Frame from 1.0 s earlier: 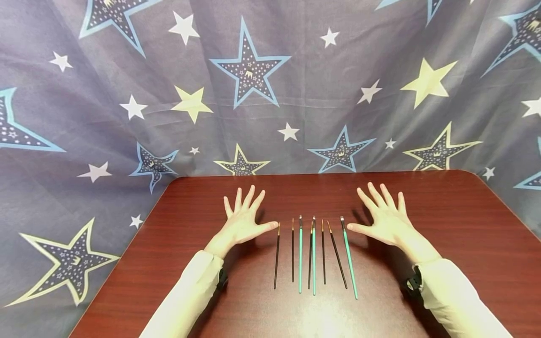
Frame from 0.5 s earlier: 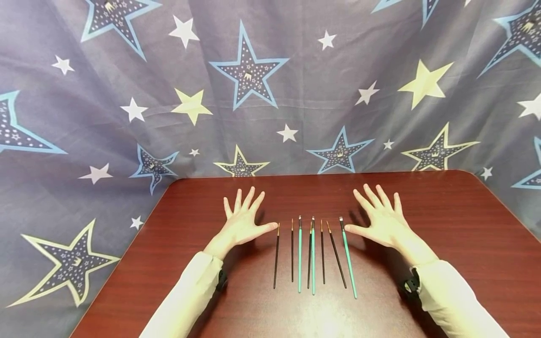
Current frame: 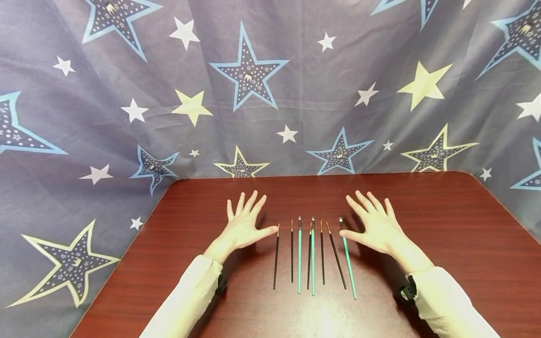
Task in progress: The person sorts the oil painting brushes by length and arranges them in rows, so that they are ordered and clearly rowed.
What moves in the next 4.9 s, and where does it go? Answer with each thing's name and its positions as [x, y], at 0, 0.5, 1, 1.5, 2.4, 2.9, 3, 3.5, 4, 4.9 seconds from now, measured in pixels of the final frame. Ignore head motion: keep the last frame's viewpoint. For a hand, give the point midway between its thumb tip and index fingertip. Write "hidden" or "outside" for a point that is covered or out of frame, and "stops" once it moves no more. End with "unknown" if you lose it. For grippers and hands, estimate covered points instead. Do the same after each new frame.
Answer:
teal-handled paintbrush: [347, 258] [347, 258] [347, 258] [353, 259] [364, 248] [378, 233] [381, 230] [396, 220] [406, 213] [412, 208]
left hand: [266, 211] [267, 218] [271, 235] [273, 244] stops
right hand: [337, 214] [336, 225] [336, 239] [338, 239] [350, 232] [365, 219] [368, 216] [384, 208] [395, 203] [401, 200]

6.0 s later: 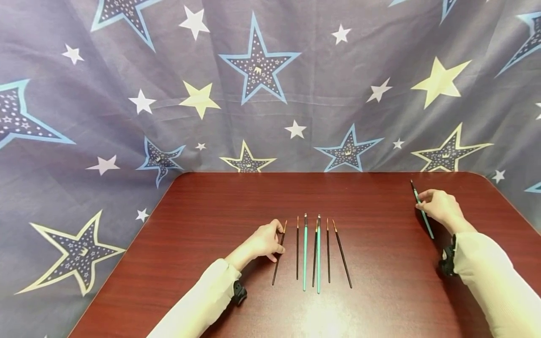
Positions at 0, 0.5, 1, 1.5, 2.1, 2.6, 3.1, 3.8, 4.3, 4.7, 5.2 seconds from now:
teal-handled paintbrush: [422, 209] [415, 211] stops
thin black paintbrush: [342, 253] [342, 253] [342, 253] [342, 253] [342, 253] [342, 253] [342, 254] [346, 255] [355, 256] [377, 258] [405, 265]
right hand: [409, 201] [398, 201] [404, 209] [404, 207] [375, 211] [341, 232] [333, 241] [336, 242] [344, 243] [365, 245] [393, 251]

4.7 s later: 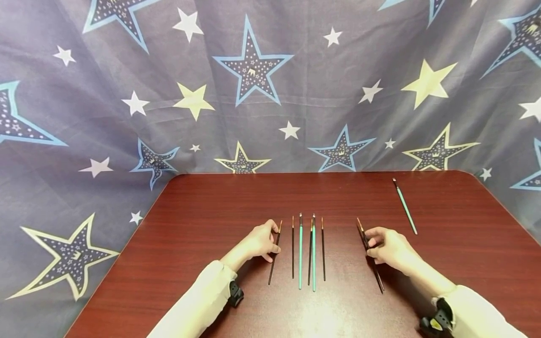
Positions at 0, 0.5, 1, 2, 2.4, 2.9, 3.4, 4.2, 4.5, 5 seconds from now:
thin black paintbrush: [370, 255] [397, 261] [424, 271] [435, 268] stops
right hand: [359, 243] [385, 249] [412, 257] [424, 262] [416, 257] [376, 240] [335, 234] [318, 235] stops

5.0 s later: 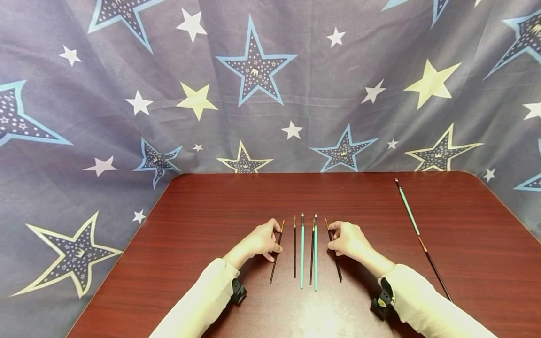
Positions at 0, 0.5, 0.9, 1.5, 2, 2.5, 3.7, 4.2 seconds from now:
thin black paintbrush: [334, 251] [339, 252] [353, 254] [381, 263] [408, 271] [425, 277] [423, 275] [432, 282]
right hand: [323, 235] [329, 236] [341, 239] [369, 245] [394, 255] [412, 260] [411, 259] [381, 244]

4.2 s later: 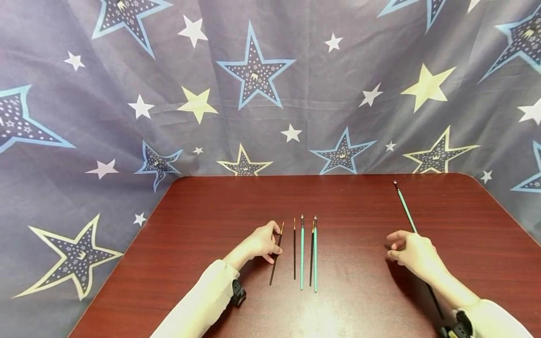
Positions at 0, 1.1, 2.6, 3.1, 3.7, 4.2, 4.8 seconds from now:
teal-handled paintbrush: [316, 254] [316, 254] [326, 252] [344, 244] [365, 225] [379, 214] [388, 206]
right hand: [380, 245] [315, 238] [316, 240] [332, 233] [356, 218] [372, 207] [382, 202]

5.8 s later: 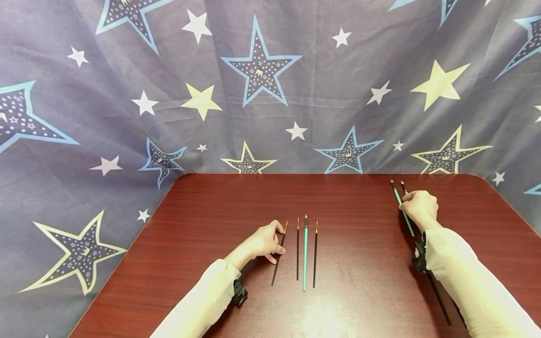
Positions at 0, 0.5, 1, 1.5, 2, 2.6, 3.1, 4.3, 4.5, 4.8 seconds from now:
thin black paintbrush: [315, 254] [315, 254] [315, 254] [315, 254] [315, 254] [316, 254] [322, 255] [343, 259] [353, 262] [371, 269]
right hand: [395, 202] [393, 200] [371, 207] [348, 217] [322, 229] [310, 238] [311, 239] [331, 239] [340, 240] [356, 247]

